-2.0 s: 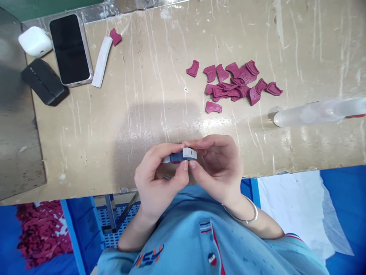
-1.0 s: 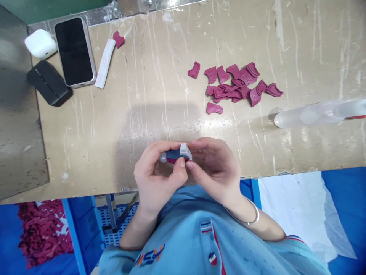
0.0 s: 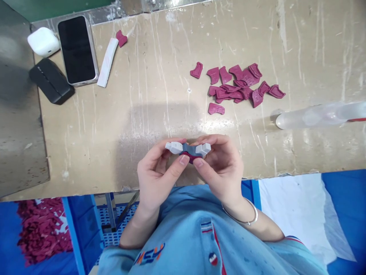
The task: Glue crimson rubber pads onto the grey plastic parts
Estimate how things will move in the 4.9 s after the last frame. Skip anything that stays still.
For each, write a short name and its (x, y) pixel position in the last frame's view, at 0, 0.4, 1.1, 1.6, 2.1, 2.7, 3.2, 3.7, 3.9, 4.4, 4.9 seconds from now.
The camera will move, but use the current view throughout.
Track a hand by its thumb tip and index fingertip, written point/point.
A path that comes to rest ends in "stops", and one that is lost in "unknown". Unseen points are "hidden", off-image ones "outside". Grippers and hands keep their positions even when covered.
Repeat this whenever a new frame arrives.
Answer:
grey plastic part with crimson pad: (188, 150) (189, 149) (192, 154) (198, 151) (200, 154) (192, 144) (218, 162) (241, 160) (269, 169) (289, 153) (299, 151)
left hand: (190, 154)/(184, 142) (190, 151)/(185, 143) (193, 160)/(194, 139) (193, 160)/(169, 159) (192, 165)/(168, 167) (185, 148)/(158, 150) (219, 156)/(180, 147) (224, 162)/(238, 168) (238, 162)/(251, 166) (287, 186)/(270, 111) outside
right hand: (191, 156)/(203, 149) (189, 154)/(201, 147) (194, 159)/(193, 145) (190, 159)/(201, 145) (190, 160)/(218, 147) (192, 148)/(208, 141) (225, 162)/(224, 138) (258, 169)/(249, 144) (277, 179)/(330, 151) (291, 150)/(324, 156) (305, 155)/(335, 168)

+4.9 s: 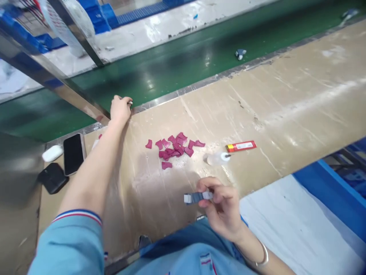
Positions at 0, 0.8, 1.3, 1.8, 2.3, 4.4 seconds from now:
grey plastic part with crimson pad: (197, 197) (179, 222) (184, 224) (178, 210) (178, 205) (245, 164)
grey plastic part: (129, 104) (107, 209) stops
grey plastic part: (240, 53) (240, 53) (240, 53) (240, 53) hidden (158, 84)
left hand: (137, 98)/(135, 100) (154, 225)/(154, 229) (154, 225)/(158, 230) (154, 232)/(149, 211) (158, 224)/(146, 215) (162, 85)/(160, 82)
right hand: (203, 198)/(211, 205) (156, 247)/(167, 244) (159, 239)/(185, 260) (165, 222)/(181, 252) (163, 223)/(167, 212) (241, 194)/(215, 196)

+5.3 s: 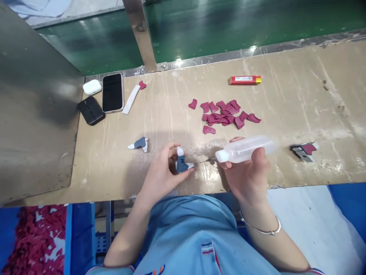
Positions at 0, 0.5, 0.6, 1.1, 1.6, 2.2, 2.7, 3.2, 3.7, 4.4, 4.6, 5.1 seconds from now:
grey plastic part: (182, 163) (187, 159) (187, 159) (188, 160) (187, 160) (187, 161) (187, 161) (190, 158) (189, 157) (189, 159) (188, 156) (190, 155)
translucent glue bottle: (246, 149) (233, 156) (233, 156) (232, 162) (237, 168) (237, 161) (240, 160) (276, 136) stops
crimson rubber pad: (209, 130) (209, 130) (209, 130) (209, 130) (209, 130) (209, 130) (209, 130) (209, 130) (208, 127) (190, 161) (189, 160) (186, 156)
right hand: (263, 146)/(230, 145) (220, 158)/(222, 149) (222, 158)/(222, 150) (219, 167)/(217, 156) (223, 169)/(221, 161) (225, 165)/(222, 152) (227, 161)/(229, 154) (309, 136)/(266, 133) (210, 130)/(208, 136) (202, 171)/(191, 168) (199, 169)/(191, 166) (196, 166)/(193, 155)

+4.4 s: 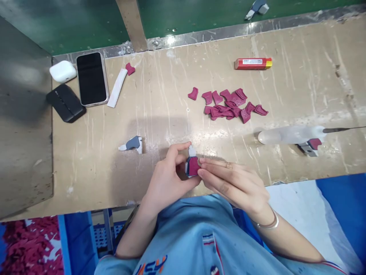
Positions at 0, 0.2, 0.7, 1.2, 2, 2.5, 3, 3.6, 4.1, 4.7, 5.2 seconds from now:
grey plastic part: (191, 161) (191, 160) (194, 160) (191, 159) (193, 156) (205, 159) (207, 162) (213, 161) (222, 176) (228, 177) (224, 189)
crimson rubber pad: (193, 166) (193, 164) (190, 163) (186, 162) (190, 158) (204, 165) (206, 163) (209, 160) (216, 168) (225, 167) (219, 181)
left hand: (196, 175)/(191, 147) (197, 175)/(189, 142) (202, 171)/(189, 146) (200, 167)/(187, 147) (197, 163)/(191, 150) (202, 165)/(197, 154) (204, 165)/(199, 153) (221, 195)/(202, 147) (215, 181)/(206, 171) (203, 167)/(219, 170) (206, 180)/(209, 177)
right hand: (208, 176)/(195, 174) (203, 174)/(195, 171) (201, 173)/(200, 163) (197, 171)/(193, 167) (200, 169)/(202, 167) (200, 165)/(207, 148) (202, 166)/(205, 161) (218, 160)/(208, 155) (212, 182)/(211, 171) (210, 183)/(220, 169) (221, 197)/(228, 192)

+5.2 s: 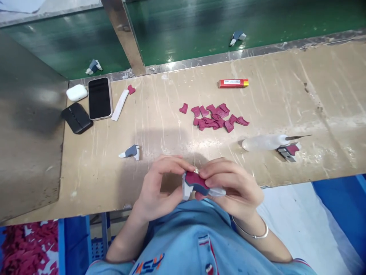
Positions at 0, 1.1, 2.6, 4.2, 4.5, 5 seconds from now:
grey plastic part: (199, 186) (237, 179) (279, 156) stops
grey plastic part: (237, 37) (237, 37) (186, 167) (175, 162) stops
translucent glue bottle: (264, 143) (264, 143) (258, 152) (231, 176) (236, 181) (240, 169)
crimson rubber pad: (196, 180) (234, 171) (281, 154) stops
left hand: (190, 181)/(187, 176) (204, 161)/(203, 143) (184, 168)/(173, 152) (188, 171)/(179, 147) stops
right hand: (197, 192)/(202, 188) (238, 179)/(240, 181) (283, 145)/(244, 145) (219, 179)/(213, 163) (223, 186)/(218, 167) unknown

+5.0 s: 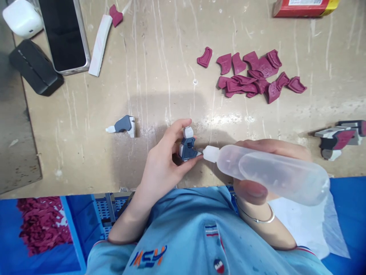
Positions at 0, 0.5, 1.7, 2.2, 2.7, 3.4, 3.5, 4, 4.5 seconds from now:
grey plastic part: (189, 147) (193, 147) (177, 141) (170, 143) (178, 147) hidden hidden hidden hidden
translucent glue bottle: (295, 163) (308, 145) outside stops
crimson rubber pad: hidden hidden (189, 163) (189, 164) (187, 146) (181, 151) (181, 151) (184, 150) (202, 161)
left hand: (199, 155)/(191, 123) (199, 156)/(189, 124) (194, 148)/(176, 115) (194, 150)/(176, 115) (190, 155)/(187, 121) (193, 159)/(181, 123) (193, 159)/(181, 122) (196, 159)/(187, 122) (200, 164)/(201, 137)

